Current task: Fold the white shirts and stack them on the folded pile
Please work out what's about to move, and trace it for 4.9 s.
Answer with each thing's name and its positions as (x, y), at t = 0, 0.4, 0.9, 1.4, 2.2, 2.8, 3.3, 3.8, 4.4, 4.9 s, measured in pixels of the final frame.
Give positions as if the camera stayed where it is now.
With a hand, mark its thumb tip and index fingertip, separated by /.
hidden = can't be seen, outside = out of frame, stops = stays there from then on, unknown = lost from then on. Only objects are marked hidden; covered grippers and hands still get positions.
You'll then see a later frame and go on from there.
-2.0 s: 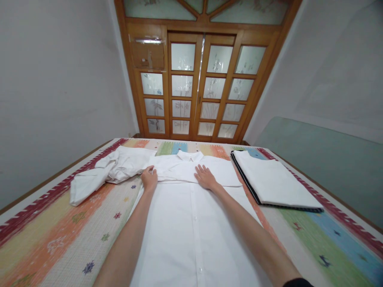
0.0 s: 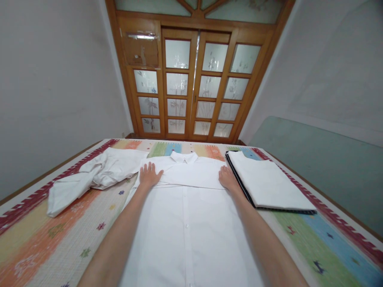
left hand: (161, 171)/(153, 164) (162, 171)/(154, 165) (162, 171)/(155, 165) (174, 163)/(172, 159) (176, 164)/(174, 158) (177, 163)/(176, 155) (177, 158)/(177, 156) (177, 154)/(175, 154) stops
right hand: (220, 172)/(222, 168) (218, 170)/(225, 167) (190, 164)/(194, 158) (188, 165)/(193, 159) (188, 165)/(195, 159) (187, 162)/(188, 155) (191, 156)/(191, 156) (195, 154)/(196, 155) (197, 156)/(193, 153) (196, 157)/(194, 155)

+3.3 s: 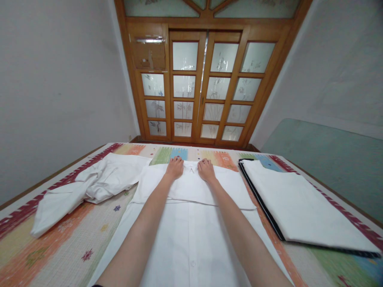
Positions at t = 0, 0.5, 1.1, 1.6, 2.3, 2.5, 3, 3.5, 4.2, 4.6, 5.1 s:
left hand: (182, 167)/(183, 164) (182, 163)/(180, 162) (178, 164)/(182, 162) (179, 164)/(181, 164) (181, 166)/(179, 167) (182, 171)/(180, 165) (175, 183)/(174, 175) (155, 188)/(151, 179) (148, 228)/(147, 208) outside/(163, 268) outside/(193, 279)
right hand: (199, 164)/(199, 165) (204, 164)/(204, 164) (206, 166)/(201, 161) (204, 166)/(203, 164) (201, 166)/(203, 167) (201, 168)/(202, 166) (209, 182)/(212, 174) (233, 190)/(240, 183) (243, 240)/(236, 217) outside outside/(193, 271)

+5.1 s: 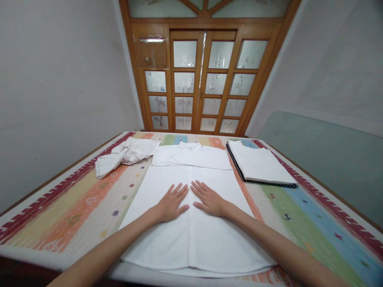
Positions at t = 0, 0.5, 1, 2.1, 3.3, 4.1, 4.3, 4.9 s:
white button-up collared shirt: (191, 192) (191, 192) (191, 192) (193, 194) (193, 198) (193, 181) (193, 182) (191, 173)
right hand: (194, 205)/(190, 188) (215, 229)/(204, 218) (235, 187)/(237, 181) (244, 184)/(244, 186) (242, 193)/(246, 186) (236, 167)/(240, 166) (233, 173)/(236, 167) (234, 158)/(233, 157)

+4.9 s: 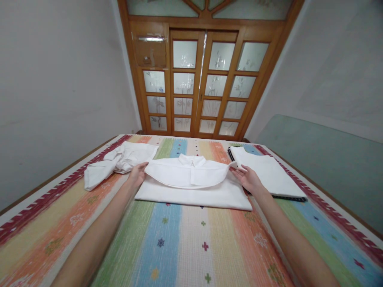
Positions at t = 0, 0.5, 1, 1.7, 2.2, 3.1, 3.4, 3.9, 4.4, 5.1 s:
white button-up collared shirt: (191, 183) (192, 183) (192, 183) (192, 185) (193, 191) stops
left hand: (148, 167)/(150, 162) (142, 184)/(144, 181) (145, 191)/(139, 194) (140, 202)/(134, 205) (135, 214)/(129, 215) (157, 199)/(162, 189) (160, 180)/(162, 168) (159, 173)/(155, 167) (187, 176)/(185, 168) (165, 171)/(162, 166)
right hand: (239, 168)/(238, 167) (243, 193)/(242, 187) (244, 199)/(246, 194) (248, 206)/(253, 210) (255, 219)/(262, 223) (225, 198)/(221, 183) (222, 185)/(221, 173) (220, 182)/(224, 175) (193, 178)/(192, 170) (224, 175)/(230, 170)

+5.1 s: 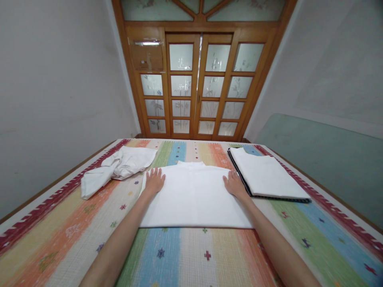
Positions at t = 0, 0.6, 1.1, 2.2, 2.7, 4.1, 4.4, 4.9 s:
white button-up collared shirt: (193, 195) (193, 195) (192, 196) (193, 205) (193, 206) (198, 208) stops
left hand: (164, 176)/(160, 170) (198, 184)/(195, 175) (204, 214)/(203, 195) (163, 184)/(158, 172) (170, 187)/(170, 180) (170, 182)/(164, 182) (168, 185)/(164, 180) (178, 181)/(179, 182)
right hand: (224, 178)/(231, 172) (201, 175)/(199, 170) (185, 169)/(185, 164) (221, 185)/(227, 173) (217, 191)/(214, 179) (218, 176)/(219, 174) (218, 175)/(217, 173) (214, 179)/(212, 177)

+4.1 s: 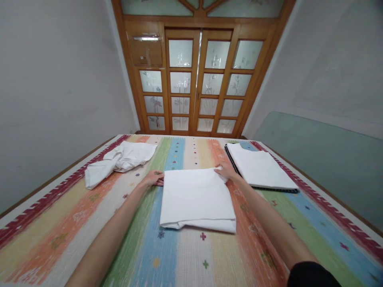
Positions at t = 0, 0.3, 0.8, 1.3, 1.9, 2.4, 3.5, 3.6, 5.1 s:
white button-up collared shirt: (196, 197) (195, 197) (197, 197) (197, 195) (198, 195) (198, 195) (193, 192) (194, 193) (229, 185)
left hand: (169, 173)/(164, 173) (167, 176)/(164, 172) (177, 173)/(177, 174) (176, 171)/(176, 175) (194, 175)/(195, 170) (192, 173)/(193, 168) (176, 184)/(171, 187) (176, 187)/(170, 190) (207, 185)/(204, 170)
right hand: (215, 168)/(216, 167) (214, 167)/(214, 166) (211, 171)/(209, 169) (210, 169)/(209, 171) (198, 176)/(195, 169) (209, 171)/(209, 165) (227, 178)/(225, 173) (227, 179)/(225, 174) (243, 180)/(239, 173)

